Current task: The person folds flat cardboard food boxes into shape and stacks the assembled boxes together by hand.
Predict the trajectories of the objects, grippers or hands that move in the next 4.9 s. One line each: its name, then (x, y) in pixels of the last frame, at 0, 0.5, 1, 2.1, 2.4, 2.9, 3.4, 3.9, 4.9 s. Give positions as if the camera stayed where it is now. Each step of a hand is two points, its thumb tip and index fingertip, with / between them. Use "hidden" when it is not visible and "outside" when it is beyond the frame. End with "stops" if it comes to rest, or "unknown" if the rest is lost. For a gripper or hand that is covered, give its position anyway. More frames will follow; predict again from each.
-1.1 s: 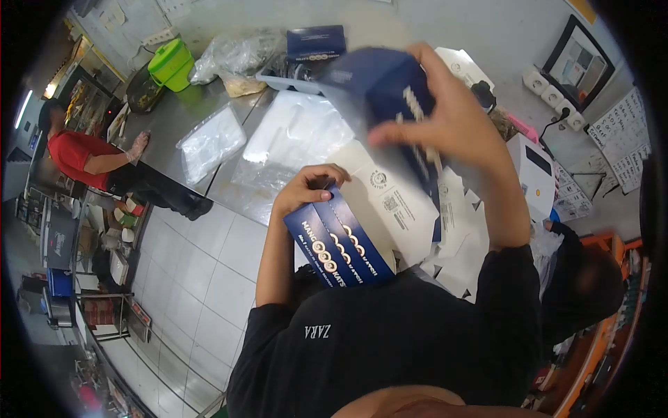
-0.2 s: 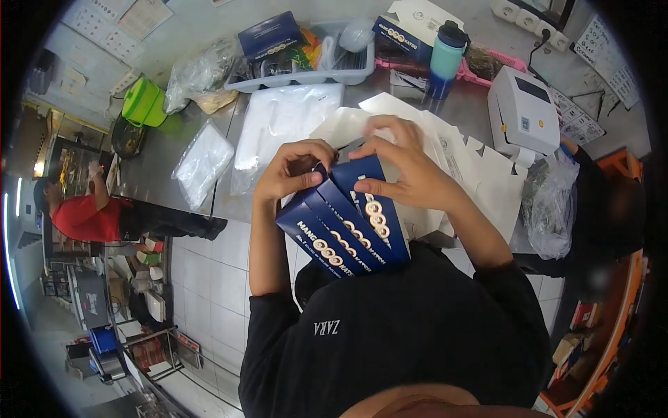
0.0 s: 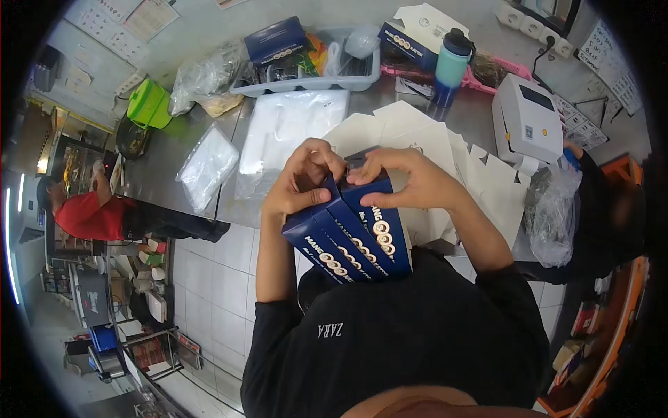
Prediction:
stack of nested navy food boxes: (329, 240) (334, 247) (335, 254) (331, 281) (329, 283) (327, 296) (332, 296) (310, 299) (345, 250)
navy cardboard food box: (378, 225) (381, 229) (381, 238) (371, 252) (368, 257) (367, 271) (363, 264) (328, 259) (386, 225)
navy cardboard food box: (415, 39) (415, 39) (415, 39) (415, 39) (415, 39) (415, 39) (415, 39) (394, 28) (424, 182)
left hand: (333, 198)/(335, 167) (340, 208)/(330, 161) (341, 222)/(320, 197) (339, 256)/(314, 229) (336, 251)/(312, 231) (331, 217)/(326, 224) (298, 205)/(311, 209) (275, 221)/(284, 234) (370, 171)/(373, 187)
right hand: (367, 202)/(365, 184) (369, 215)/(361, 198) (372, 229)/(359, 216) (360, 205)/(349, 202) (366, 206)/(349, 205) (351, 220)/(337, 219) (332, 231)/(304, 206) (387, 47)/(387, 41) (427, 204)/(422, 177)

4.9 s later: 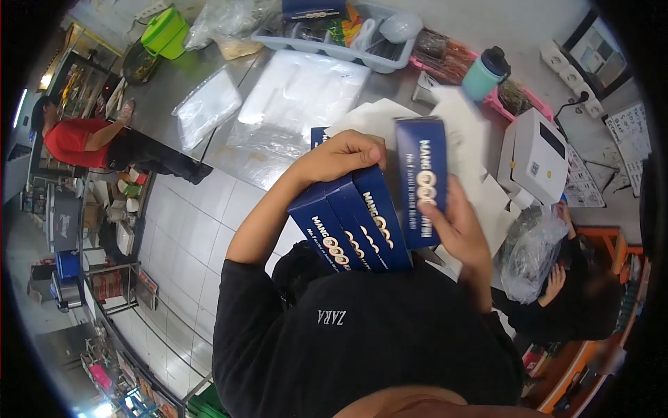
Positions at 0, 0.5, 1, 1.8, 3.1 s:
stack of nested navy food boxes: (329, 228) (337, 230) (342, 242) (358, 267) (378, 279)
navy cardboard food box: (377, 214) (386, 218) (385, 231) (385, 256) (397, 276)
navy cardboard food box: (425, 183) (412, 201) (418, 218) (413, 248) (420, 263)
left hand: (377, 156)/(374, 172) (388, 176)/(378, 166) (386, 197)/(381, 186) (383, 207)/(364, 155) (400, 236)/(389, 209)
right hand: (422, 205)/(424, 177) (416, 237)/(410, 189) (407, 202)/(405, 178) (392, 231)/(390, 217) (400, 198)/(401, 183)

